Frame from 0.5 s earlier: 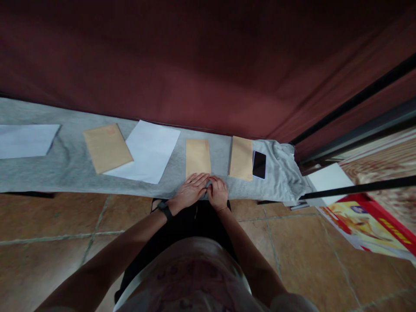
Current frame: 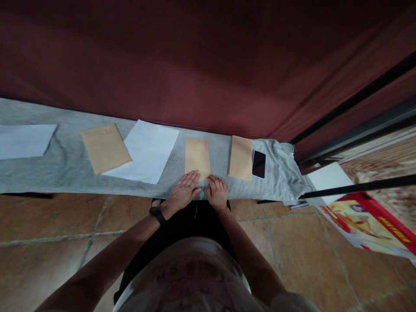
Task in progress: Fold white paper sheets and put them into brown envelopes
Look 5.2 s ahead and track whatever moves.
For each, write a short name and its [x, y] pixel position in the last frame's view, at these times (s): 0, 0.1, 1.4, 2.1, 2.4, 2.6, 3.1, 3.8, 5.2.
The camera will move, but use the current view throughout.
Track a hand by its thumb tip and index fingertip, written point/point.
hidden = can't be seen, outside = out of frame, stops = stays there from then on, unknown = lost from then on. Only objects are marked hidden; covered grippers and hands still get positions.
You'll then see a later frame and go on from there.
left hand: [200, 189]/[200, 175] [199, 187]/[198, 172] [201, 175]/[200, 163] [201, 183]/[206, 173] [200, 183]/[205, 172] [199, 181]/[204, 171] [198, 181]/[204, 172] [199, 181]/[204, 171] [199, 181]/[200, 168]
right hand: [209, 187]/[207, 179] [209, 187]/[206, 178] [209, 187]/[207, 178] [207, 187]/[205, 177] [202, 186]/[204, 175] [200, 184]/[201, 173] [200, 185]/[200, 174] [199, 187]/[201, 176] [198, 171]/[201, 161]

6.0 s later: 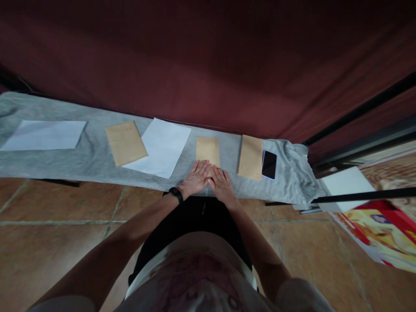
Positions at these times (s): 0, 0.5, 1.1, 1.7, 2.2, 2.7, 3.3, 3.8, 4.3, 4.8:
brown envelope: [207, 155] [208, 156] [207, 155] [208, 155] [214, 154] [253, 151] [250, 157] stops
white paper sheet: [160, 149] [160, 149] [160, 149] [160, 149] [160, 149] [160, 149] [158, 147] [181, 154] [204, 156] [202, 155]
left hand: [209, 179]/[211, 166] [209, 179]/[212, 167] [216, 160]/[216, 151] [204, 167]/[201, 157] [212, 167]/[208, 162] [216, 165]/[217, 158] [172, 169]/[173, 166] [197, 170]/[198, 167] [198, 168]/[196, 160] [203, 172]/[204, 161]
right hand: [209, 181]/[211, 170] [210, 187]/[212, 174] [209, 186]/[213, 174] [209, 185]/[213, 172] [226, 177]/[223, 175] [251, 170]/[249, 174] [246, 171]/[241, 177] [233, 172]/[229, 174] [220, 168]/[217, 168] [206, 166]/[205, 160]

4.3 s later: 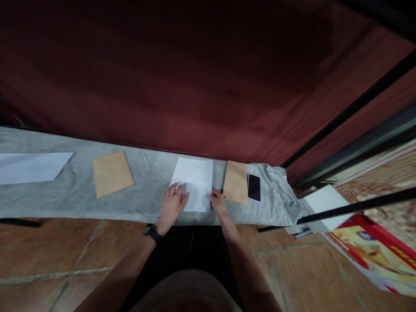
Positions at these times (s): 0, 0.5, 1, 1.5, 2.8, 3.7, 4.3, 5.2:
left hand: [186, 195]/[184, 187] [191, 199]/[193, 188] [178, 195]/[173, 183] [180, 193]/[176, 182] [178, 173]/[175, 165] [185, 206]/[185, 194] [172, 204]/[169, 192] [173, 194]/[170, 184]
right hand: [208, 194]/[205, 194] [194, 193]/[194, 186] [198, 200]/[203, 189] [206, 202]/[210, 192] [202, 167]/[207, 161] [191, 201]/[195, 190] [205, 206]/[210, 195] [201, 196]/[206, 186]

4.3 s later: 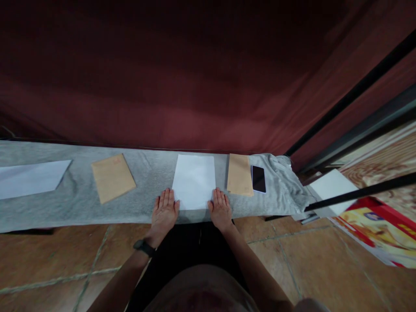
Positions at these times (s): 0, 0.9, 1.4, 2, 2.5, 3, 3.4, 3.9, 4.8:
white paper sheet: [194, 181] [194, 181] [194, 181] [189, 191] [189, 185] stops
left hand: [177, 202]/[172, 191] [177, 193]/[172, 183] [176, 196]/[172, 185] [171, 214]/[176, 205] [172, 199]/[171, 198] [172, 194]/[170, 199] [174, 193]/[170, 189] [188, 188]/[187, 177] [179, 186]/[173, 175]
right hand: [210, 202]/[214, 191] [205, 192]/[210, 182] [206, 198]/[208, 188] [217, 209]/[210, 197] [215, 192]/[211, 191] [213, 189]/[213, 182] [211, 189]/[211, 182] [191, 187]/[195, 178] [194, 182]/[198, 173]

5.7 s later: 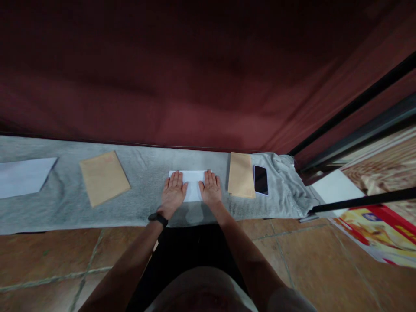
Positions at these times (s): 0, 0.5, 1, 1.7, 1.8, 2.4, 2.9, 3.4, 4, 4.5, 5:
white paper sheet: [192, 185] [190, 185] [191, 186] [191, 186] [190, 186] [191, 185] [191, 185] [190, 185] [190, 185] [192, 183] [200, 176]
left hand: [185, 185]/[180, 174] [180, 187]/[175, 175] [180, 187]/[174, 176] [188, 207]/[184, 192] [185, 207]/[180, 192] [190, 198]/[190, 186] [186, 182]/[183, 172] [181, 183]/[178, 172] [175, 189]/[169, 180] [179, 187]/[177, 182] [190, 193]/[185, 182]
right hand: [200, 183]/[206, 173] [184, 196]/[188, 184] [201, 202]/[207, 189] [203, 203]/[208, 190] [203, 203]/[208, 190] [196, 196]/[195, 187] [198, 184]/[201, 175] [190, 185]/[193, 175] [200, 187]/[206, 177] [184, 206]/[189, 185] [211, 182]/[208, 172]

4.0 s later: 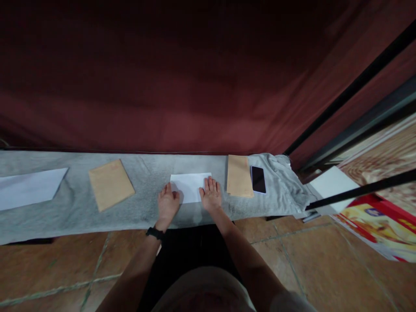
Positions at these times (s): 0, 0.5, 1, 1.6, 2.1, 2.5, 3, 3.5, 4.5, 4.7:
white paper sheet: [190, 187] [192, 184] [199, 178] [193, 190] stops
left hand: [177, 192]/[170, 183] [180, 188]/[178, 184] [190, 194]/[185, 184] [178, 197]/[180, 184] [192, 196]/[192, 184] [179, 192]/[174, 182] [205, 189]/[202, 180] [188, 189]/[183, 179] stops
right hand: [200, 189]/[205, 179] [185, 207]/[189, 187] [210, 182]/[207, 174] [208, 197]/[207, 188] [194, 194]/[197, 183] [204, 193]/[209, 182] [206, 193]/[208, 182] [205, 191]/[208, 181] [203, 193]/[208, 182] [207, 198]/[210, 186]

